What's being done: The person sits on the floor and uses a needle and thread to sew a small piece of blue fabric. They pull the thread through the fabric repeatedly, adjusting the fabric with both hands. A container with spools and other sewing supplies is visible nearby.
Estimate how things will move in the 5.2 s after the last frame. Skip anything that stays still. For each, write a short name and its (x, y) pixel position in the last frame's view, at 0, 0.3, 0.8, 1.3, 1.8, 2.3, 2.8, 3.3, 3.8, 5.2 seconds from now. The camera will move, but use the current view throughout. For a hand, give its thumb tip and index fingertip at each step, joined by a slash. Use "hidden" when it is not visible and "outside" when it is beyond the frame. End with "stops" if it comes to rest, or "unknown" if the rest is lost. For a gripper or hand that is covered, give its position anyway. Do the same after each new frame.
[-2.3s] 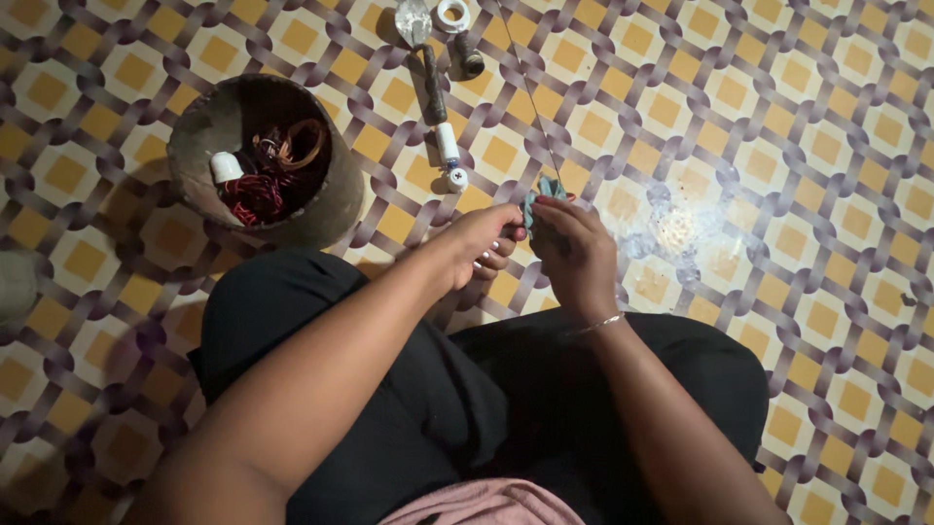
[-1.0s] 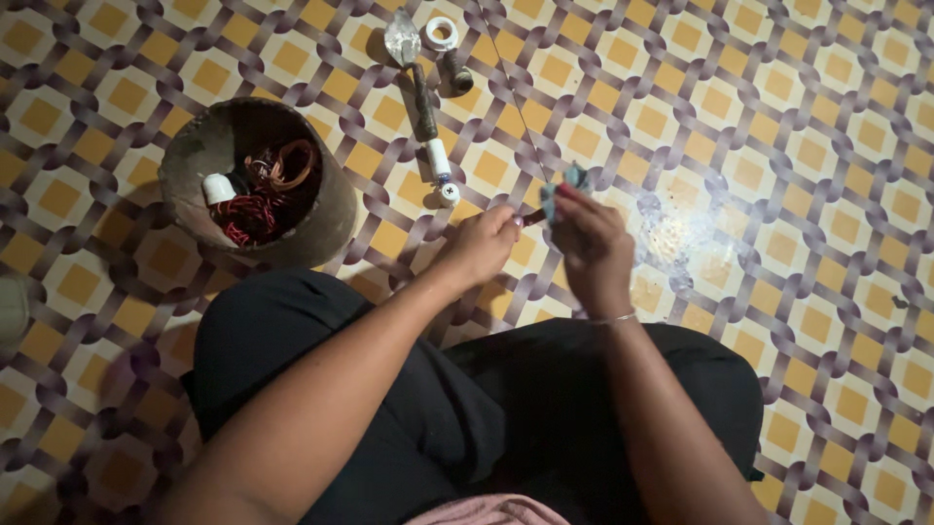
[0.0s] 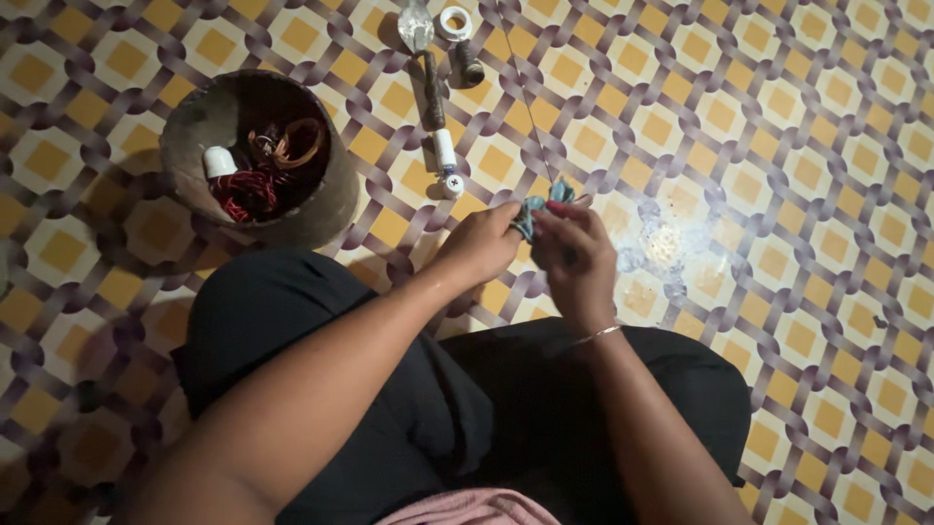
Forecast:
blue-gray cloth: (544, 206) (583, 198) (573, 210) (557, 210) (571, 210) (556, 206) (562, 207) (574, 205) (580, 200) (550, 213)
slim red-orange tool: (546, 220) (550, 220) (544, 224) (535, 225) (544, 223) (526, 222) (530, 224) (543, 221) (547, 219) (524, 226)
right hand: (541, 234)/(540, 216) (585, 209)/(587, 197) (573, 211)/(574, 204) (558, 223)/(558, 211) (579, 217)/(578, 203) (535, 234)/(536, 214) (546, 229)/(547, 214) (564, 219)/(568, 204) (576, 212)/(578, 199) (538, 238)/(536, 221)

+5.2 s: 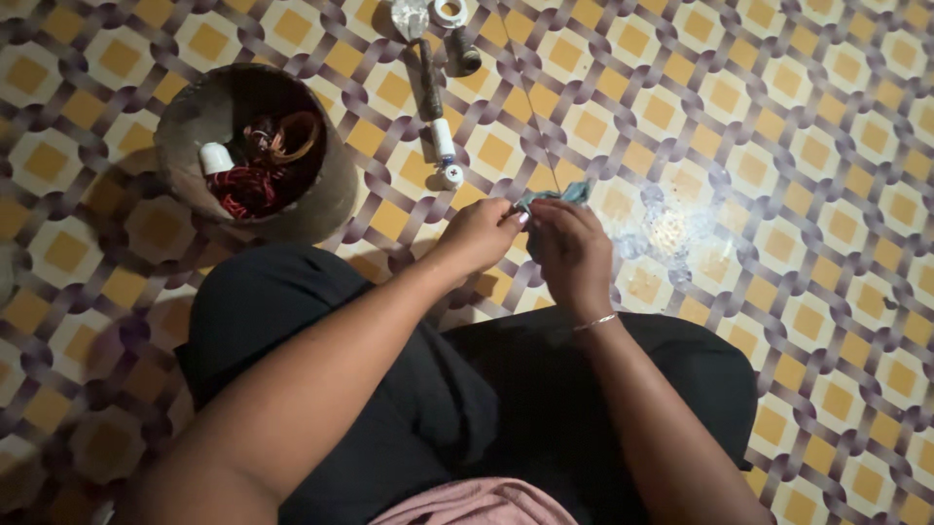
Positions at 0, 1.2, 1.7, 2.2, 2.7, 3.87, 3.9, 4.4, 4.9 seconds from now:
blue-gray cloth: (549, 201) (545, 203) (545, 206) (551, 202) (562, 203) (569, 215) (571, 215) (560, 239) (558, 241)
slim red-orange tool: (524, 216) hidden hidden hidden (536, 214) (545, 211) (545, 211) (540, 219) (541, 217)
left hand: (527, 214)/(519, 220) (523, 219)/(511, 225) (525, 220)/(512, 229) (525, 221)/(512, 231) (518, 220)/(515, 228) (520, 223)/(525, 242) (521, 224)/(525, 242) (539, 230)/(532, 220) (537, 223)/(528, 228)
right hand: (538, 228)/(535, 210) (541, 222)/(542, 210) (541, 224)/(542, 212) (551, 221)/(549, 208) (566, 211)/(564, 197) (584, 200)/(588, 186) (584, 199)/(590, 184) (588, 205)/(583, 193) (584, 210)/(581, 197)

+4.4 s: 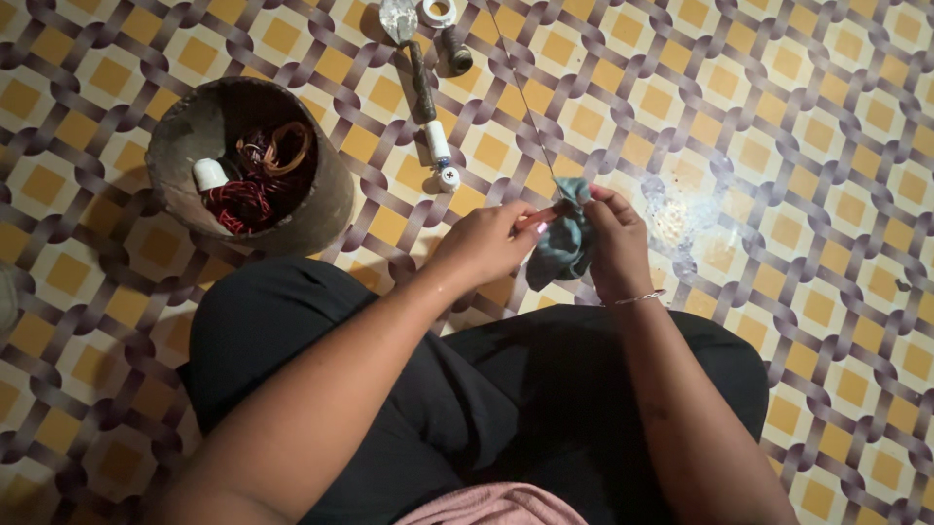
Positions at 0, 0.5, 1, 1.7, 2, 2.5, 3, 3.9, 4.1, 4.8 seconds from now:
left hand: (539, 229)/(532, 219) (537, 223)/(528, 227) (539, 227)/(534, 233) (536, 225)/(525, 240) (534, 222)/(523, 239) (534, 226)/(520, 246) (536, 229)/(525, 246) (534, 226)/(532, 238) stops

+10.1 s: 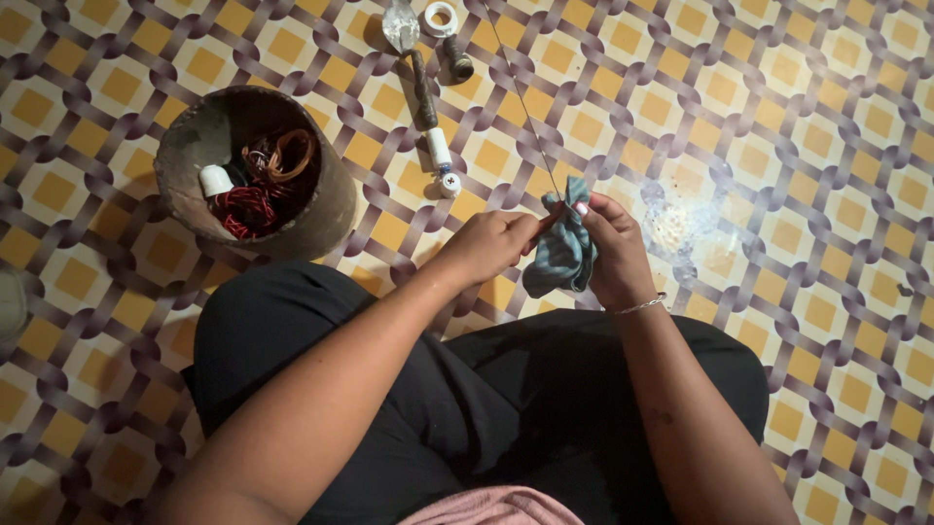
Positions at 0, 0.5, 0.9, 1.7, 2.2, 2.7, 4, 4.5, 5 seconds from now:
left hand: (530, 219)/(523, 250) (532, 217)/(524, 252) (528, 220)/(528, 251) (542, 233)/(529, 228) (541, 230)/(526, 234) (533, 237)/(526, 241) (536, 240)/(531, 252) (527, 234)/(524, 245) (519, 247)/(515, 240)
right hand: (582, 210)/(573, 198) (585, 210)/(574, 196) (586, 210)/(575, 196) (599, 197)/(587, 190) (599, 201)/(589, 190) (597, 201)/(590, 192) (577, 209)/(560, 215) (588, 211)/(566, 207) (572, 216)/(549, 223)

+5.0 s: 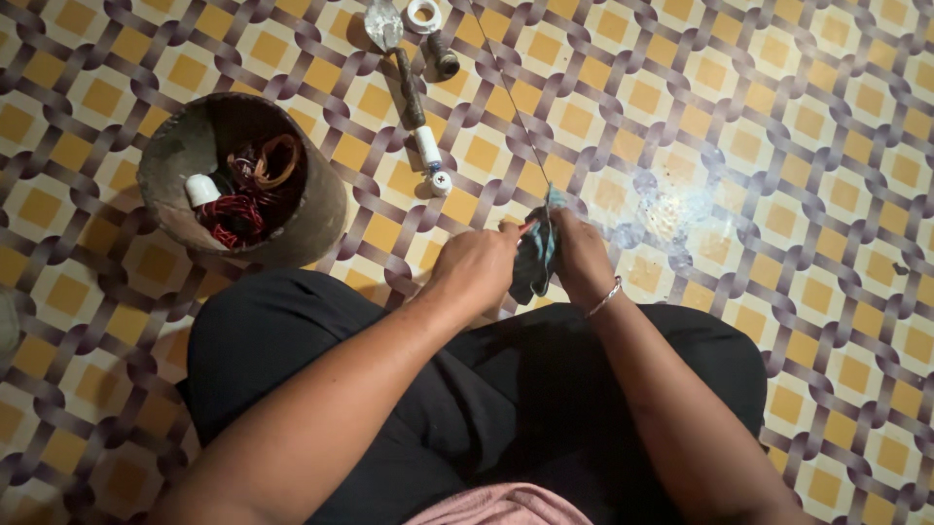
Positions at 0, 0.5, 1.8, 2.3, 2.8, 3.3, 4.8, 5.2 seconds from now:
blue-gray cloth: (537, 248) (548, 241) (544, 220) (540, 220) (537, 227) (553, 229) stops
left hand: (507, 247)/(503, 240) (512, 246)/(505, 245) (512, 238)/(504, 243) (507, 227)/(501, 236) stops
right hand: (559, 213)/(537, 221) (566, 200)/(545, 211) (546, 206)/(550, 195) (542, 213)/(549, 201) (543, 219)/(550, 214) (573, 198)/(573, 196) stops

